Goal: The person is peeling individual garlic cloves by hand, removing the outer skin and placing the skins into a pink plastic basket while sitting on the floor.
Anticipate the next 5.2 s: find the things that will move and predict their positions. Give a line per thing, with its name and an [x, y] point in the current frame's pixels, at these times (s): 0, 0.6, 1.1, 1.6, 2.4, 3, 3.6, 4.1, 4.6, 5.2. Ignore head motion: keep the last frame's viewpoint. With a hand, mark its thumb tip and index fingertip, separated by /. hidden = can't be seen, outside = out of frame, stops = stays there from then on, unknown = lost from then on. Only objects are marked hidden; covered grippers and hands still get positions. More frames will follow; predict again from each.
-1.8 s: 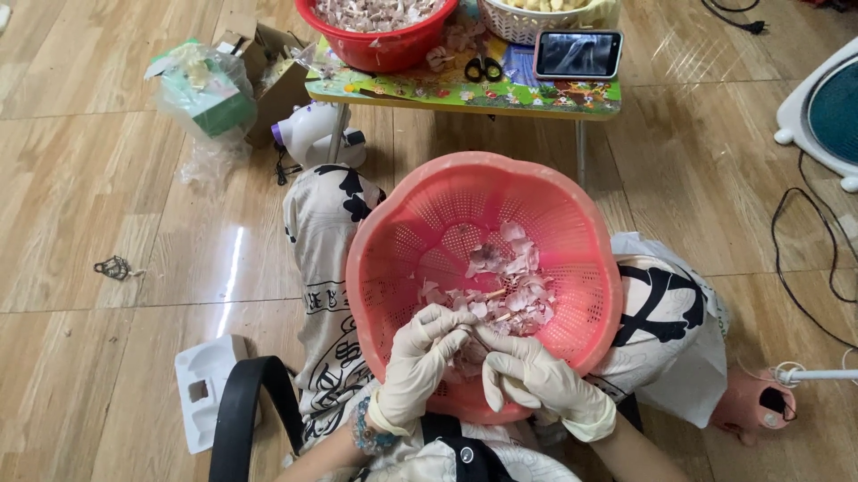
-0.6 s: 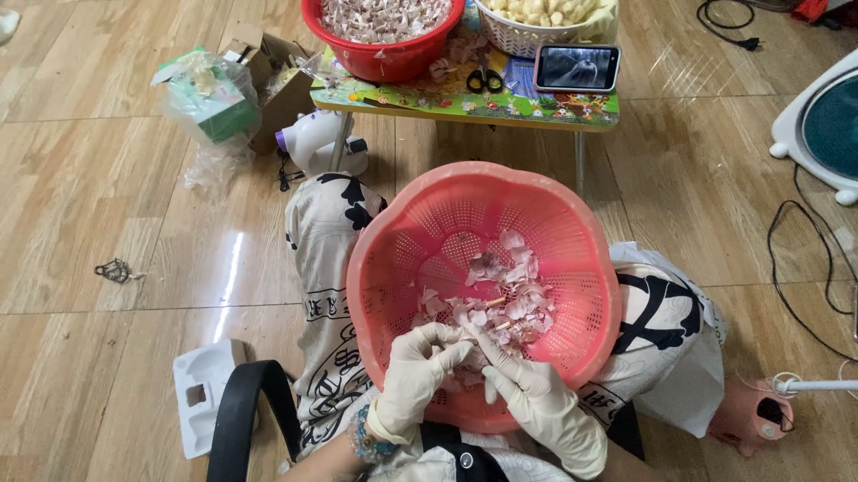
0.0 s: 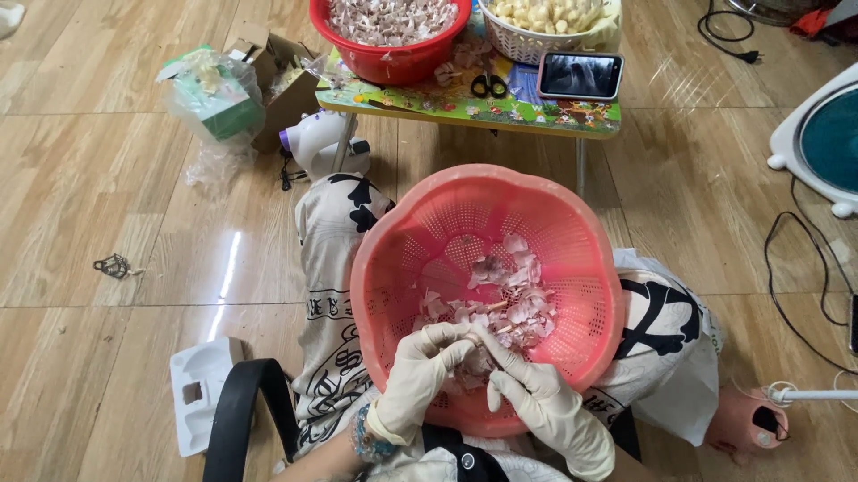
garlic clove: [473, 336] [480, 352] [481, 355] [483, 346] [479, 348] [477, 349] [478, 353] [476, 359] [476, 350] [477, 358]
small paring knife: [491, 356] [494, 362] [502, 360] [506, 357] [503, 368] [497, 370] [497, 369] [513, 352] [512, 365] [494, 373]
left hand: [466, 346]/[472, 332] [472, 355]/[479, 350] [472, 357]/[485, 348] [473, 349]/[486, 346] [470, 354]/[478, 338] [471, 351]/[481, 341] [472, 361]/[477, 343] [470, 364]/[487, 349] [467, 359]/[480, 338] [474, 366]/[477, 354]
right hand: [496, 380]/[478, 330] [497, 382]/[477, 340] [514, 369]/[482, 345] [512, 369]/[489, 332] [499, 388]/[484, 329] [497, 388]/[477, 341] [504, 387]/[481, 347] [516, 371]/[499, 329] [509, 380]/[492, 314] [497, 391]/[474, 349]

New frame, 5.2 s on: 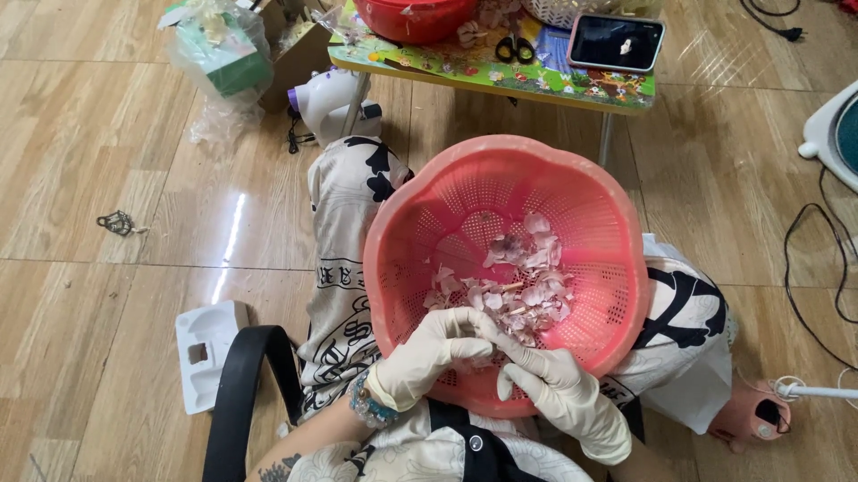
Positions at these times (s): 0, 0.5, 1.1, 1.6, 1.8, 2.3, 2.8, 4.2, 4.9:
garlic clove: [489, 341] [491, 338] [489, 342] [494, 351] [497, 351] [493, 357] [497, 359] [495, 353] [495, 351]
small paring knife: [507, 357] [524, 340] [518, 364] [512, 361] [521, 349] [513, 368] [518, 365] [511, 363] [510, 363]
left hand: [485, 349]/[489, 337] [486, 348]/[504, 322] [486, 349]/[485, 336] [488, 360]/[496, 337] [489, 359]/[497, 341] [487, 369]/[499, 350] [488, 372]/[503, 353] [488, 365]/[501, 342] [488, 363]/[498, 343]
right hand: [509, 376]/[487, 333] [529, 359]/[520, 316] [516, 386]/[496, 320] [516, 380]/[491, 339] [523, 365]/[506, 323] [520, 387]/[497, 346] [522, 381]/[499, 343] [517, 380]/[496, 347] [517, 386]/[492, 347]

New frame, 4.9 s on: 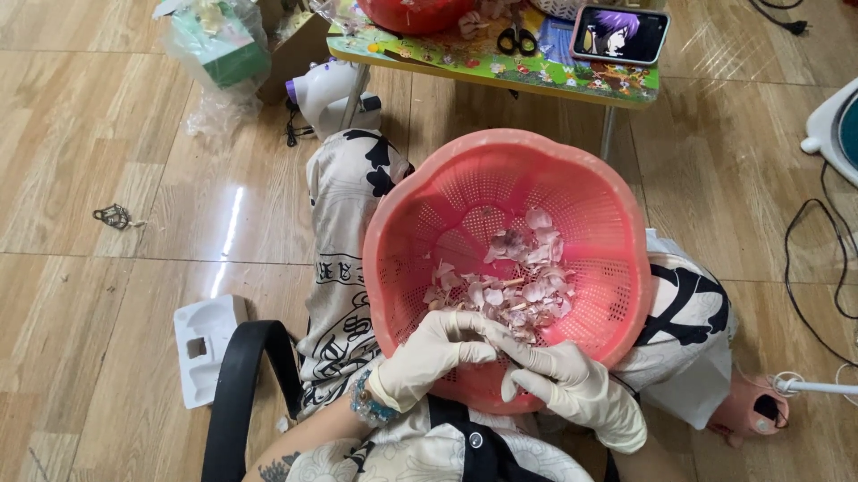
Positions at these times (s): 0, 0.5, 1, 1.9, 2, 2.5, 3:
garlic clove: [496, 347] [497, 353] [493, 347] [494, 351] [494, 351] [492, 338] [492, 328]
small paring knife: [511, 359] [533, 338] [512, 364] [511, 360] [514, 356] [523, 352] [532, 343]
left hand: [488, 359]/[499, 339] [493, 367]/[506, 350] [490, 359]/[496, 339] [492, 366]/[494, 342] [492, 367]/[494, 345] [485, 343]/[494, 328] [484, 332]/[494, 321]
right hand: [518, 382]/[493, 343] [529, 355]/[519, 309] [516, 382]/[492, 340] [519, 376]/[492, 340] [516, 372]/[494, 333] [516, 367]/[500, 306] [524, 357]/[519, 297]

